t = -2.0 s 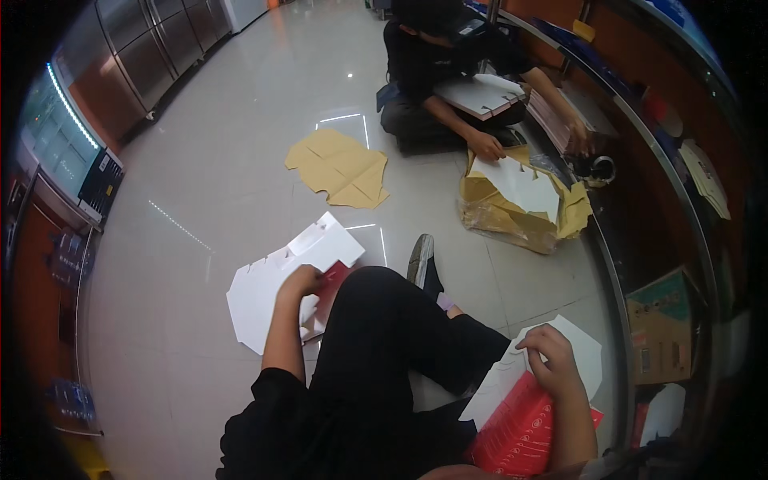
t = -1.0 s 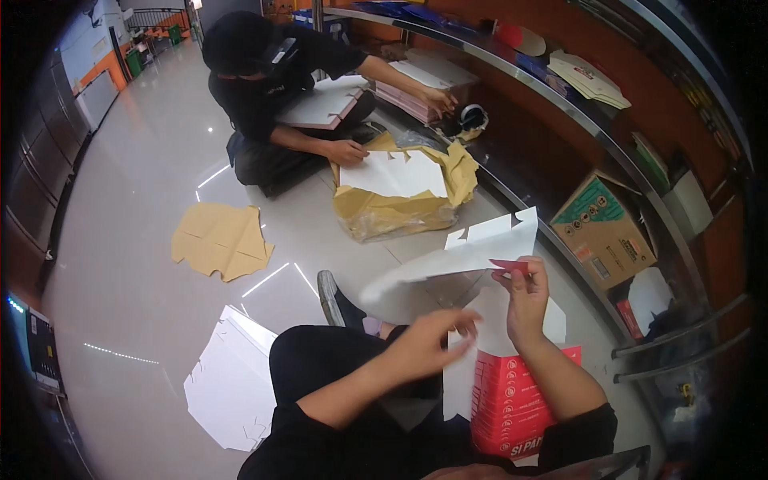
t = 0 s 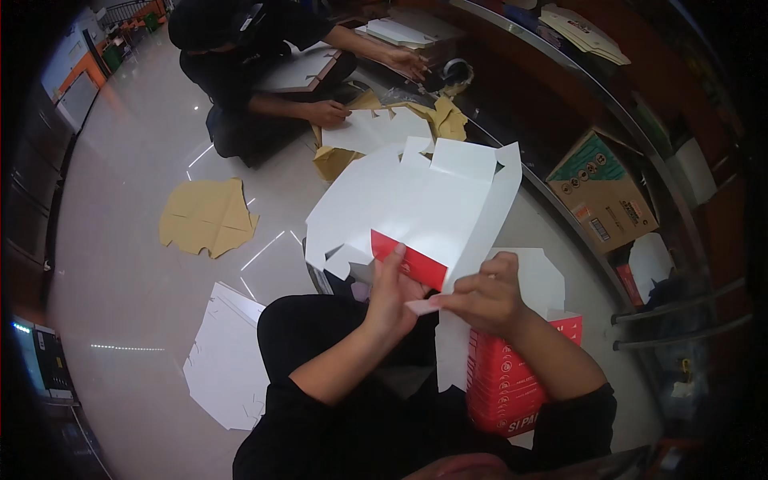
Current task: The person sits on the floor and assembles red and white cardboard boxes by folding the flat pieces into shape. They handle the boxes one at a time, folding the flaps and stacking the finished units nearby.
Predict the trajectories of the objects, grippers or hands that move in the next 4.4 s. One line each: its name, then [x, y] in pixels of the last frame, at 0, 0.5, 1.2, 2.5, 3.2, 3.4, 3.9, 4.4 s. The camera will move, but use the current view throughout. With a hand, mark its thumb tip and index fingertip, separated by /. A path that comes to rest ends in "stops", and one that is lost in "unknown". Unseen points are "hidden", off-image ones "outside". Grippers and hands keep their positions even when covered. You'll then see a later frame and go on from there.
red and white cardboard box: [414, 218] [403, 221] [364, 154] [473, 231] [475, 234] [483, 240] [476, 230] [473, 232]
left hand: [398, 244]/[415, 232] [408, 250]/[406, 240] [414, 260]/[381, 217] [430, 270]/[426, 224] [436, 272]/[424, 229] [430, 278]/[416, 229] [411, 264]/[402, 229] [410, 273]/[396, 242]
right hand: [450, 305]/[438, 300] [459, 276]/[453, 259] [447, 281]/[441, 238] [456, 263]/[463, 264] [451, 265]/[461, 257] [449, 269]/[460, 250] [447, 268]/[451, 254] [426, 282]/[429, 260]

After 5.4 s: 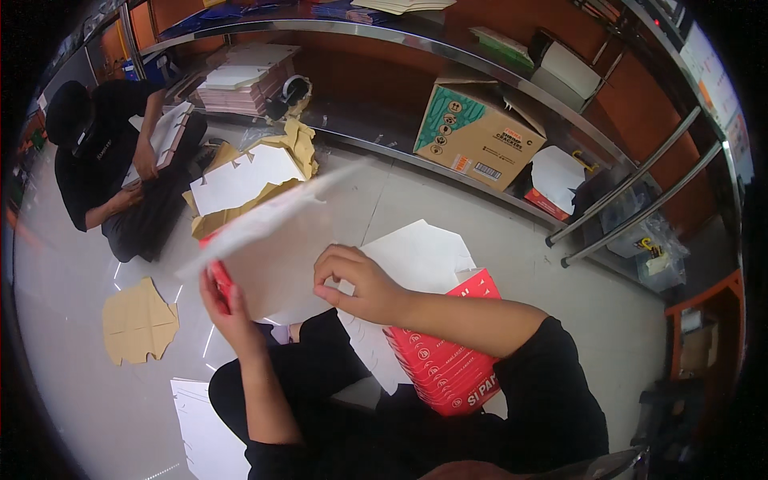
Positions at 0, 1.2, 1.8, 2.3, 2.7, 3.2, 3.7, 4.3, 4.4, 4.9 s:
red and white cardboard box: [270, 246] [237, 294] [271, 238] [258, 246] [280, 258] [282, 265] [279, 261] [293, 276] [284, 274] [272, 273]
left hand: [235, 284]/[207, 262] [229, 253]/[243, 239] [204, 281]/[216, 258] [211, 277]/[233, 254] [224, 277]/[241, 256] [226, 270]/[254, 257] [222, 274]/[246, 258] [235, 275]/[227, 263] [278, 285]/[278, 276] [274, 278]/[273, 259]
right hand: [319, 295]/[322, 287] [311, 324]/[291, 294] [332, 252]/[331, 222] [342, 256]/[317, 234] [331, 262]/[330, 280] [331, 261]/[335, 279] [332, 260]/[334, 277] [331, 263]/[333, 275] [323, 271]/[325, 275] [320, 276]/[304, 245]

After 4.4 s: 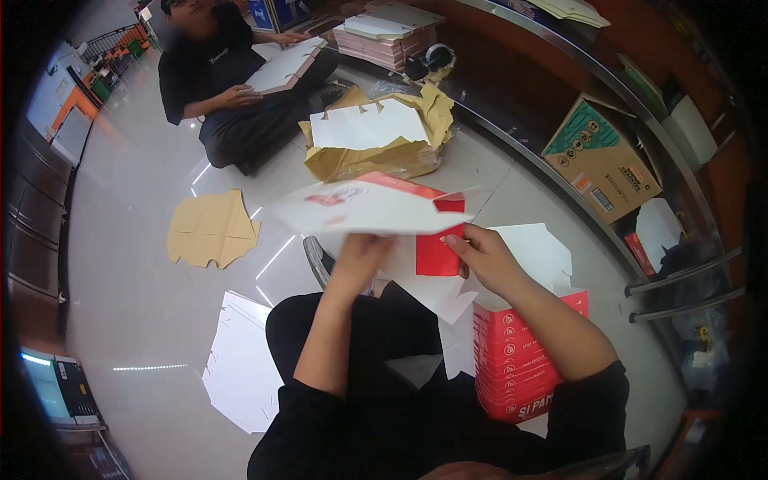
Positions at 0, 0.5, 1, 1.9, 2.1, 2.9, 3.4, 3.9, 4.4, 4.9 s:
red and white cardboard box: [402, 228] [396, 222] [398, 244] [387, 219] [381, 240] [390, 235] [378, 229] [385, 229] [395, 218] [443, 241]
left hand: [391, 236]/[392, 227] [396, 228]/[399, 209] [428, 254]/[416, 227] [396, 240]/[391, 213] [380, 247]/[379, 214] [394, 242]/[393, 217] [370, 234]/[380, 214] [373, 239]/[391, 221] [391, 236]/[414, 220] [433, 259]/[426, 215]
right hand: [445, 238]/[441, 242] [446, 241]/[437, 206] [451, 231]/[441, 224] [427, 267]/[424, 215] [428, 270]/[412, 242] [440, 266]/[425, 240] [425, 277]/[411, 243] [427, 273]/[411, 245] [420, 272]/[439, 216] [476, 214]/[463, 211]

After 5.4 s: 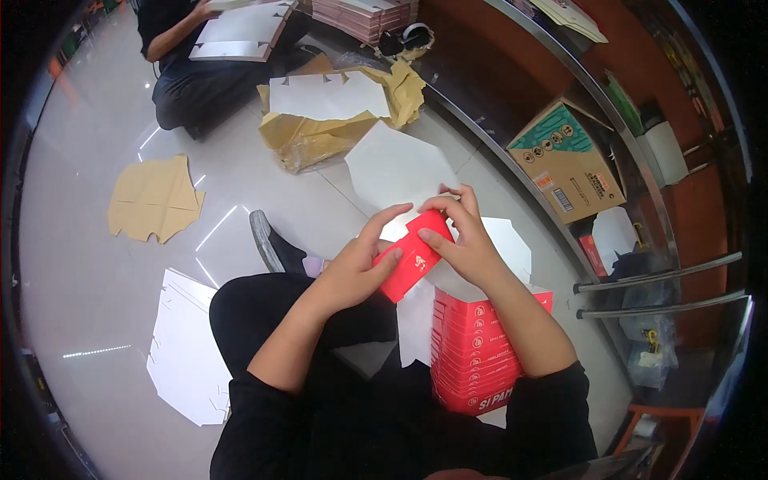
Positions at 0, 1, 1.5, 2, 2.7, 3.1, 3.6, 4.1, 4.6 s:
red and white cardboard box: [406, 228] [409, 213] [413, 218] [418, 165] [458, 255] [424, 243] [453, 272] [457, 280] [456, 281]
stack of nested red and white boxes: [478, 350] [478, 350] [478, 350] [478, 350] [494, 359] [493, 359] [496, 358] [498, 363] [504, 360]
left hand: [399, 256]/[404, 209] [297, 255]/[274, 157] [335, 253]/[344, 180] [380, 215]/[389, 203] [440, 326]/[427, 306] [433, 283]/[414, 264] [442, 323]/[449, 299] [502, 289]/[512, 268] [504, 316]/[514, 301]
right hand: [425, 230]/[428, 212] [498, 204]/[486, 210] [503, 213]/[488, 211] [559, 179]/[547, 168] [521, 312]/[538, 291] [513, 316]/[519, 290] [519, 310]/[524, 274] [524, 302]/[521, 283] [529, 297]/[544, 285]

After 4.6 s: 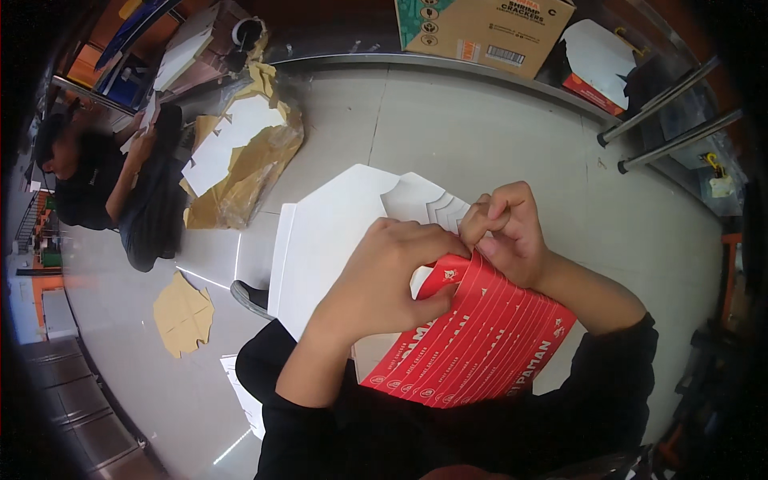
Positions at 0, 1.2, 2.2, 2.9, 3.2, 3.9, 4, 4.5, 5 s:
red and white cardboard box: [366, 276] [404, 256] [431, 264] [436, 232] [425, 252] [383, 255] stops
stack of nested red and white boxes: [480, 342] [487, 329] [500, 325] [504, 307] [471, 344] [440, 321] stops
bunch of flat white box blanks: [242, 396] [242, 396] [242, 396] [242, 396] [242, 396] [242, 396] [242, 396] [259, 415] [257, 412]
left hand: [443, 295]/[453, 264] [355, 355]/[388, 334] [369, 350]/[400, 346] [432, 353]/[423, 315] [360, 349]/[339, 326] [318, 381]/[288, 377] [317, 384]/[289, 380] [296, 392]/[273, 384] [294, 389]/[278, 369]
right hand: [478, 243]/[491, 216] [467, 216]/[453, 227] [447, 202]/[480, 226] [415, 203]/[426, 209] [349, 300]/[342, 284] [285, 341]/[274, 342] [290, 331]/[279, 335] [308, 315]/[302, 319] [315, 321]/[308, 324]

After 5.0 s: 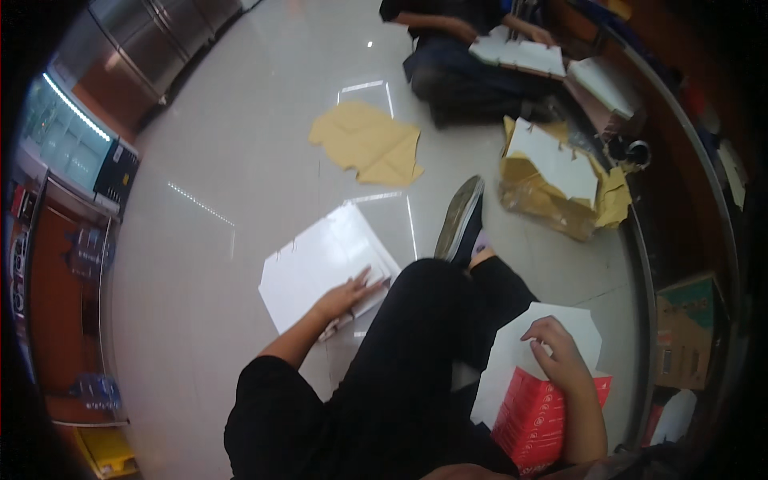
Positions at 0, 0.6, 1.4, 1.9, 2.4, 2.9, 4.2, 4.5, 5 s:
bunch of flat white box blanks: [324, 270] [328, 267] [328, 267] [331, 264] [309, 253] [361, 178] [519, 242] [604, 191] [582, 249]
left hand: [353, 297]/[380, 279] [373, 304]/[378, 290] [370, 305]/[380, 291] [364, 300]/[379, 285] [327, 265]/[331, 252] [324, 241]/[328, 221] [331, 198]/[322, 162] [448, 152]/[439, 129] [529, 217]/[531, 198]
right hand: [536, 344]/[529, 338] [532, 347]/[526, 340] [533, 349]/[526, 343] [531, 349]/[525, 341] [531, 348]/[525, 341] [556, 334]/[545, 301] [568, 330]/[604, 290] [649, 268]/[659, 247] [609, 293]/[619, 283]

